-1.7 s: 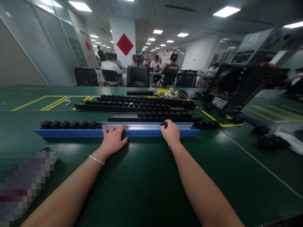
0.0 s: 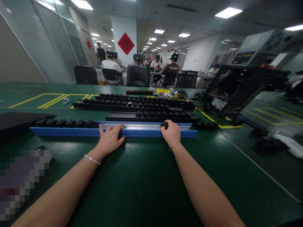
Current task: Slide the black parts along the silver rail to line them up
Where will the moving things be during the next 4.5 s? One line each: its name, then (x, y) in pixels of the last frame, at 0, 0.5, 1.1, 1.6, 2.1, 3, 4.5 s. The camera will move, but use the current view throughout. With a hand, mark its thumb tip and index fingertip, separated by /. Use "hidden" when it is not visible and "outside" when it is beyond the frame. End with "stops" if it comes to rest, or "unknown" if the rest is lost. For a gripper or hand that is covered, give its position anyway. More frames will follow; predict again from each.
black plastic slider part: (166, 125) (170, 125) (176, 125) (178, 125) (179, 125) (186, 125) (195, 127)
right hand: (164, 127)/(164, 123) (168, 127)/(167, 123) (173, 127)/(173, 123) (176, 127)/(176, 122) (177, 127)/(177, 122) (183, 127)/(185, 122) (190, 128)/(193, 124)

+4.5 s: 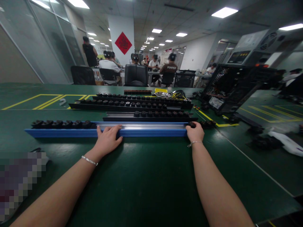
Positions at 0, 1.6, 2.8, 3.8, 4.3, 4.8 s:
black plastic slider part: (193, 125) hidden (221, 131) stops
left hand: (122, 136)/(122, 128) (121, 136)/(122, 129) (121, 137)/(121, 129) (98, 125)/(96, 122) (98, 125)/(97, 123) (100, 125)/(99, 124)

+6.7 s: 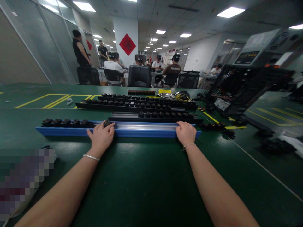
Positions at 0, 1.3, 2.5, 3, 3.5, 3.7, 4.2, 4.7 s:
black plastic slider part: (107, 124) (111, 124) (115, 125) (115, 125) (117, 124) (117, 124) (116, 125) (120, 124)
left hand: (112, 127)/(114, 124) (117, 128)/(118, 124) (120, 129)/(121, 125) (122, 130)/(122, 125) (124, 131)/(123, 125) stops

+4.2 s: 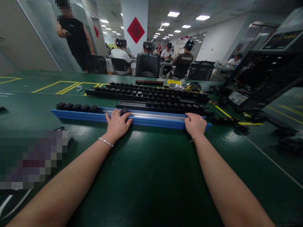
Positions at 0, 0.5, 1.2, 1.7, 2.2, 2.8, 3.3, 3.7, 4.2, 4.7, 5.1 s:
black plastic slider part: (124, 112) (127, 112) (131, 112) (133, 113) (134, 113) (135, 112) (137, 113) (139, 113) (140, 113) (142, 113) (143, 113)
right hand: (188, 118)/(185, 114) (187, 118)/(184, 114) (187, 118)/(185, 114) (175, 119)/(170, 113) (141, 123)/(136, 116) (143, 123)/(137, 117) (145, 123)/(139, 117) (147, 123)/(141, 117) (148, 123)/(142, 117) stops

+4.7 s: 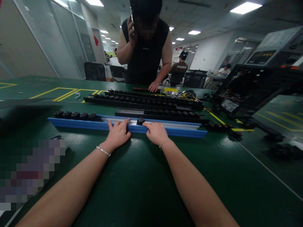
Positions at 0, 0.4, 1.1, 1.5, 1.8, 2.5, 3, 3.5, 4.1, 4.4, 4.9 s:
black plastic slider part: (141, 121) (141, 121) (143, 121) (144, 121) (144, 121) (147, 121) (147, 122) (149, 122) (150, 122) (153, 122) (156, 122)
right hand: (148, 130)/(143, 125) (149, 130)/(143, 125) (150, 129)/(145, 125) (150, 129)/(146, 126) (150, 128)/(146, 126) (151, 128)/(148, 126) (152, 127)/(148, 126) (154, 126)/(150, 127) (155, 126)/(152, 127) (157, 125)/(154, 127) (154, 122)/(157, 119)

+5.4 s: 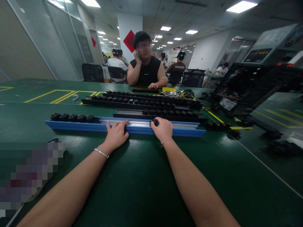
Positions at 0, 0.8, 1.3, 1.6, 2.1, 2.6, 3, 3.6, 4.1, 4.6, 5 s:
black plastic slider part: (156, 122) (157, 122) (161, 121) (162, 122) (162, 123) (165, 123) (166, 123) (170, 123) (172, 123) (176, 124) (176, 124)
right hand: (153, 122)/(154, 122) (154, 122)/(155, 122) (159, 123)/(158, 123) (159, 123)/(160, 123) (159, 123)/(160, 123) (163, 123)/(163, 123) (164, 124)/(164, 123) (168, 124)/(168, 123) (169, 124)/(169, 123) (172, 124)/(172, 123) (173, 124)/(174, 122)

